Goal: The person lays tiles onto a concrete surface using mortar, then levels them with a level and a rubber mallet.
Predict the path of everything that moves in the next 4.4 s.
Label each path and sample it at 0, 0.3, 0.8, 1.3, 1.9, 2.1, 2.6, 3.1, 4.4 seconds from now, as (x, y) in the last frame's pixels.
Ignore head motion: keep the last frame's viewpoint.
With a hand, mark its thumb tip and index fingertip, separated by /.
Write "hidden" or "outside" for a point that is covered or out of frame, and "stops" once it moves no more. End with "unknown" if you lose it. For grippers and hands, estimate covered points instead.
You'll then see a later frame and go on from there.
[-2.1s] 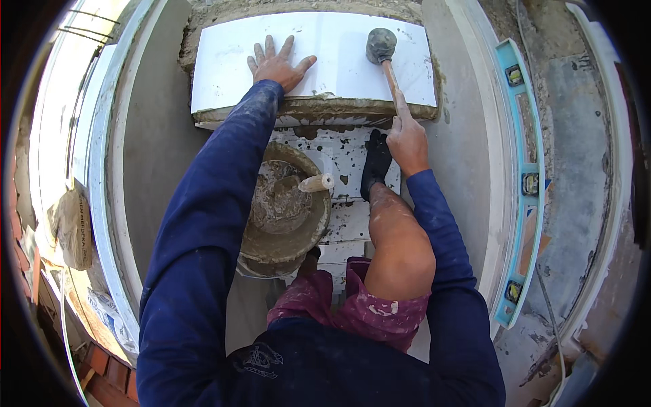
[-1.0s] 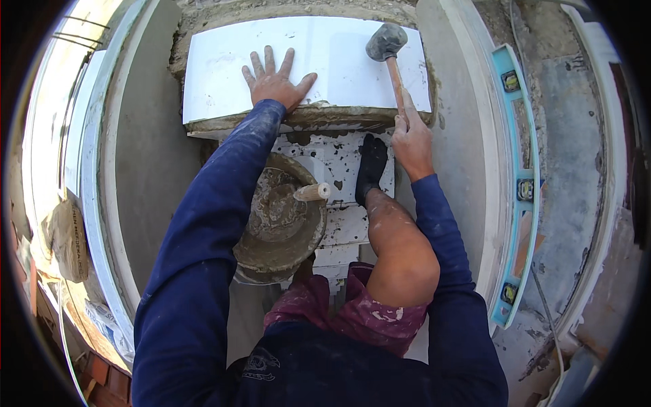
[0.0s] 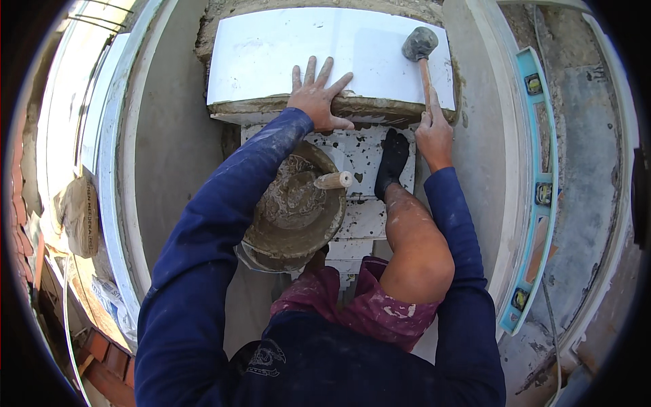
rubber mallet with wooden handle: (424, 69) (422, 68) (422, 70) (426, 67) (133, 271) (139, 313) (134, 292) stops
mortar trowel with wooden handle: (317, 183) (317, 183) (317, 183) (317, 183) (317, 183) (317, 183) (317, 183) (311, 183) (376, 221)
left hand: (348, 114)/(347, 69) (338, 111)/(353, 76) (334, 108)/(354, 77) (337, 110)/(354, 77) (288, 208)/(274, 185) (258, 294)/(255, 284) (262, 300)/(261, 295) (243, 255)/(245, 248) (247, 215)/(251, 215)
right hand: (427, 115)/(434, 89) (428, 113)/(434, 86) (428, 116)/(434, 89) (436, 117)/(442, 90) (237, 268)/(198, 246) (153, 286)/(139, 283) (140, 259)/(128, 259) (319, 179)/(324, 176) (407, 224)/(410, 218)

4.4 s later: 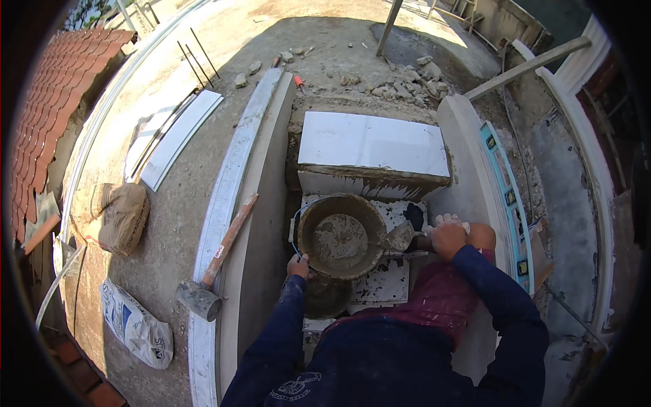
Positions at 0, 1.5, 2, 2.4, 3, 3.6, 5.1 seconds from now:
mortar trowel with wooden handle: (411, 237) (418, 213) (388, 209) (379, 211) (353, 184) (453, 179) (358, 237)
left hand: (305, 254)/(306, 257) (300, 256)/(302, 257) (303, 256)/(304, 257) (304, 255)/(306, 255) (305, 255)/(307, 257) (304, 255)/(306, 256) (321, 196)/(317, 190)
right hand: (430, 236)/(431, 234) (406, 223)/(410, 226) (383, 223)/(384, 225) (383, 232)/(386, 231) (361, 195)/(366, 195) (464, 198)/(467, 194) (370, 253)/(370, 255)

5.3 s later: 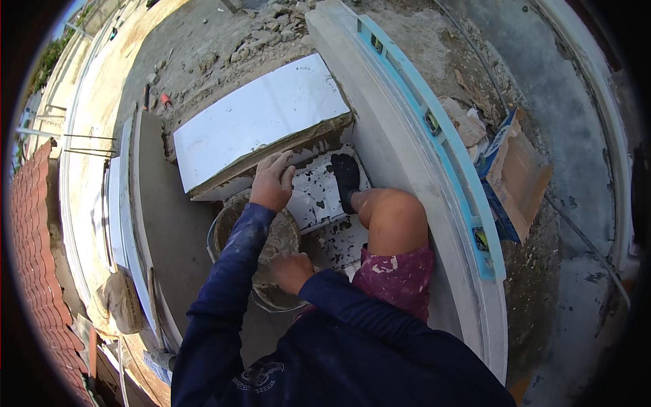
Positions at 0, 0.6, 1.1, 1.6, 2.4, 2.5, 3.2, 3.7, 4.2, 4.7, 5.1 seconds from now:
mortar trowel with wooden handle: (267, 269) (294, 252) (275, 258) (279, 255) (285, 238) stops
light blue spirit level: (431, 122) (431, 122) (431, 122) (431, 122) (431, 122) (431, 122) (317, 165) (243, 111) (431, 70) (310, 67) (306, 83)
left hand: (291, 169)/(289, 153) (341, 143)/(344, 127) (266, 173)/(270, 157) (213, 196)/(216, 182) (235, 245)/(233, 241) (225, 256)/(227, 256) (176, 216)/(194, 190) (268, 217)/(300, 193) (160, 234)/(169, 215) (135, 168)/(117, 169) (133, 175)/(117, 179)
right hand: (279, 270)/(281, 268) (286, 273)/(288, 272) (294, 273)/(293, 268) (298, 271)/(295, 265) (292, 248)/(297, 242) (316, 215)/(318, 189) (337, 210)/(344, 212) (249, 141)/(258, 150) (447, 83)/(449, 77) (313, 75)/(317, 79) (304, 96)/(308, 94)

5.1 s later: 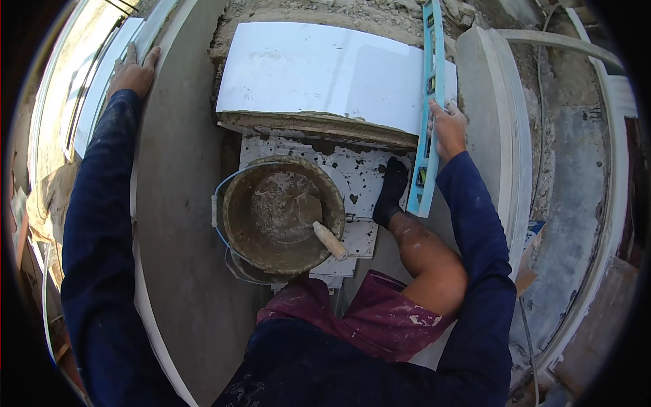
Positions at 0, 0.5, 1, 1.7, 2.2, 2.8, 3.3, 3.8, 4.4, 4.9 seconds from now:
light blue spirit level: (432, 86) (429, 90) (433, 90) (426, 69) (359, 69) (401, 89) (403, 97) (388, 90) (534, 133) (522, 258)
left hand: (155, 49)/(128, 45) (157, 41)/(135, 33) (157, 44)/(135, 39) (154, 54)/(149, 43) (153, 66)/(152, 65) (148, 52)/(149, 34) unknown
right hand: (431, 102)/(431, 101) (443, 106)/(437, 109) (460, 113)/(456, 111) (424, 71)/(425, 70) (372, 70)/(365, 53) (396, 71)/(400, 54) (418, 79)/(416, 69) (397, 83)/(398, 73) (541, 122)/(549, 119) (522, 271)/(529, 268)

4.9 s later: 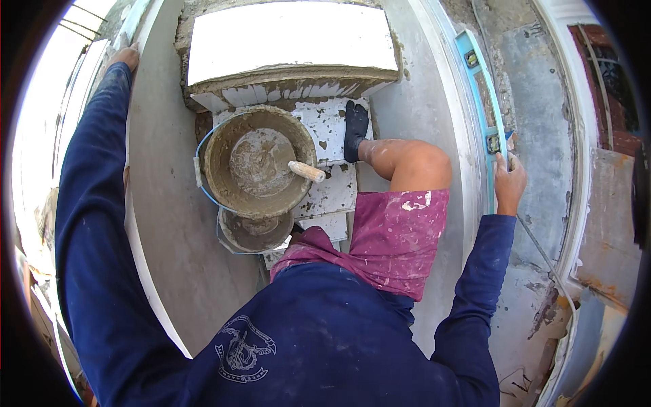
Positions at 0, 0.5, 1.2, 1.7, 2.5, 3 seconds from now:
mortar trowel with wooden handle: (292, 166) (292, 166) (298, 149) (300, 171) (298, 169) (284, 166)
left hand: (134, 43)/(120, 34) (173, 40)/(181, 45) (241, 258)/(246, 260) (244, 237)/(245, 239) (266, 267)/(278, 276) (281, 286)/(284, 297)
right hand: (500, 155)/(506, 154) (389, 111)/(397, 93) (329, 173)/(315, 158) (338, 194)/(316, 177) (319, 185)/(314, 167) (302, 171)/(302, 156)

